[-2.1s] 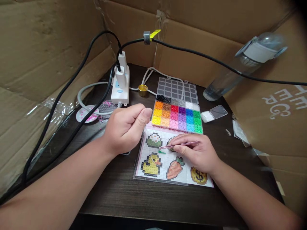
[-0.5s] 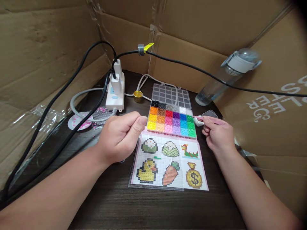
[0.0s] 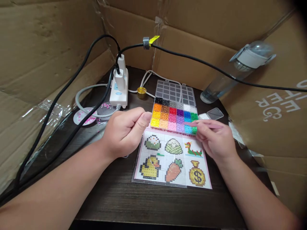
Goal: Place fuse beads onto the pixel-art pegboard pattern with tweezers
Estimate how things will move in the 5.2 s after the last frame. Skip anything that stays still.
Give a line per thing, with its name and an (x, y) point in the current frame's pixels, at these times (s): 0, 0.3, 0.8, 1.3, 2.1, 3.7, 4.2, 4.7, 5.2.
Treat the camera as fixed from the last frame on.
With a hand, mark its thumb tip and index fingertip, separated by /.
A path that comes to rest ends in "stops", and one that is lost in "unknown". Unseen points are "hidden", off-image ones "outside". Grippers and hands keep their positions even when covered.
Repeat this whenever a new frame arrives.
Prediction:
pink tweezers: (201, 125) (179, 147) (179, 148) (178, 149) (194, 132) (208, 118) stops
right hand: (197, 124)/(193, 123) (173, 150)/(169, 150) (171, 150)/(168, 151) (171, 151)/(167, 151) (189, 132)/(186, 131) (201, 116)/(199, 116) (201, 116)/(199, 116) unknown

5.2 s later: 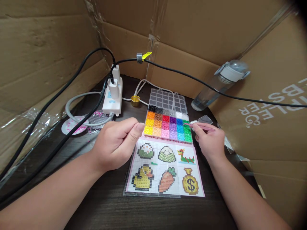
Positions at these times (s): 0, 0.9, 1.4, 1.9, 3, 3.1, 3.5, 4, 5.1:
pink tweezers: (200, 127) (199, 126) (199, 126) (199, 126) (199, 126) (199, 126) (199, 126) (198, 127) (206, 124)

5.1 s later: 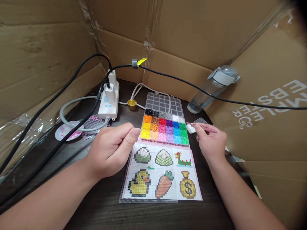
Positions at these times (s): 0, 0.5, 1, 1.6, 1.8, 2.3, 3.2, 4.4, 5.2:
pink tweezers: (201, 127) (198, 130) (171, 159) (168, 161) (168, 162) (168, 161) (202, 127) (175, 156) (169, 161)
right hand: (194, 125)/(193, 124) (191, 130)/(188, 129) (165, 164)/(161, 162) (162, 165)/(158, 164) (162, 165)/(158, 164) (162, 164)/(158, 164) (198, 127)/(195, 126) (170, 161)/(166, 160) (163, 165)/(159, 164)

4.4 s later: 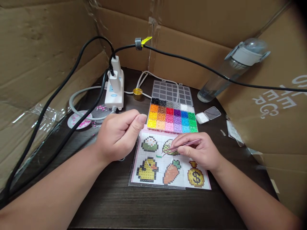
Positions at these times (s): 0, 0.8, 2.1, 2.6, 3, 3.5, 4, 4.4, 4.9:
pink tweezers: (182, 145) (176, 150) (214, 114) (186, 143) (179, 146) (183, 147) (182, 151) (181, 151) (180, 154)
right hand: (177, 149)/(173, 148) (169, 154)/(166, 152) (208, 111)/(205, 112) (180, 147)/(176, 145) (174, 150)/(170, 150) (175, 146)/(176, 148) (173, 151)/(173, 151) (173, 151)/(173, 151) (174, 153)/(172, 154)

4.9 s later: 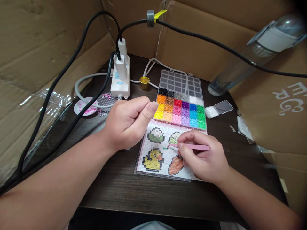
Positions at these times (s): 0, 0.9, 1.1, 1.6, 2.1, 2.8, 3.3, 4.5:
pink tweezers: (189, 146) (234, 109) (225, 110) (225, 110) (224, 115) (189, 142) (188, 144) (187, 150)
right hand: (181, 144)/(179, 146) (226, 107)/(231, 107) (222, 106)/(226, 104) (219, 107)/(223, 105) (216, 112)/(219, 111) (180, 139)/(180, 137) (179, 143)/(180, 141) (179, 148)/(176, 148)

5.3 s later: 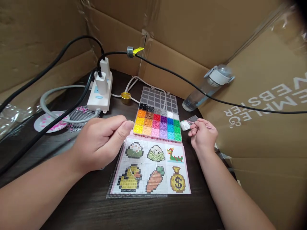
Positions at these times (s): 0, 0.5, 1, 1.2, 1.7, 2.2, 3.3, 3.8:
pink tweezers: (199, 125) (194, 126) (201, 126) (182, 150) (164, 163) (162, 165) (194, 125) (195, 124)
right hand: (195, 122)/(199, 120) (190, 124)/(193, 121) (195, 124)/(198, 123) (176, 145)/(177, 138) (158, 164)/(155, 159) (156, 165)/(153, 161) (191, 122)/(194, 121) (192, 121)/(195, 121)

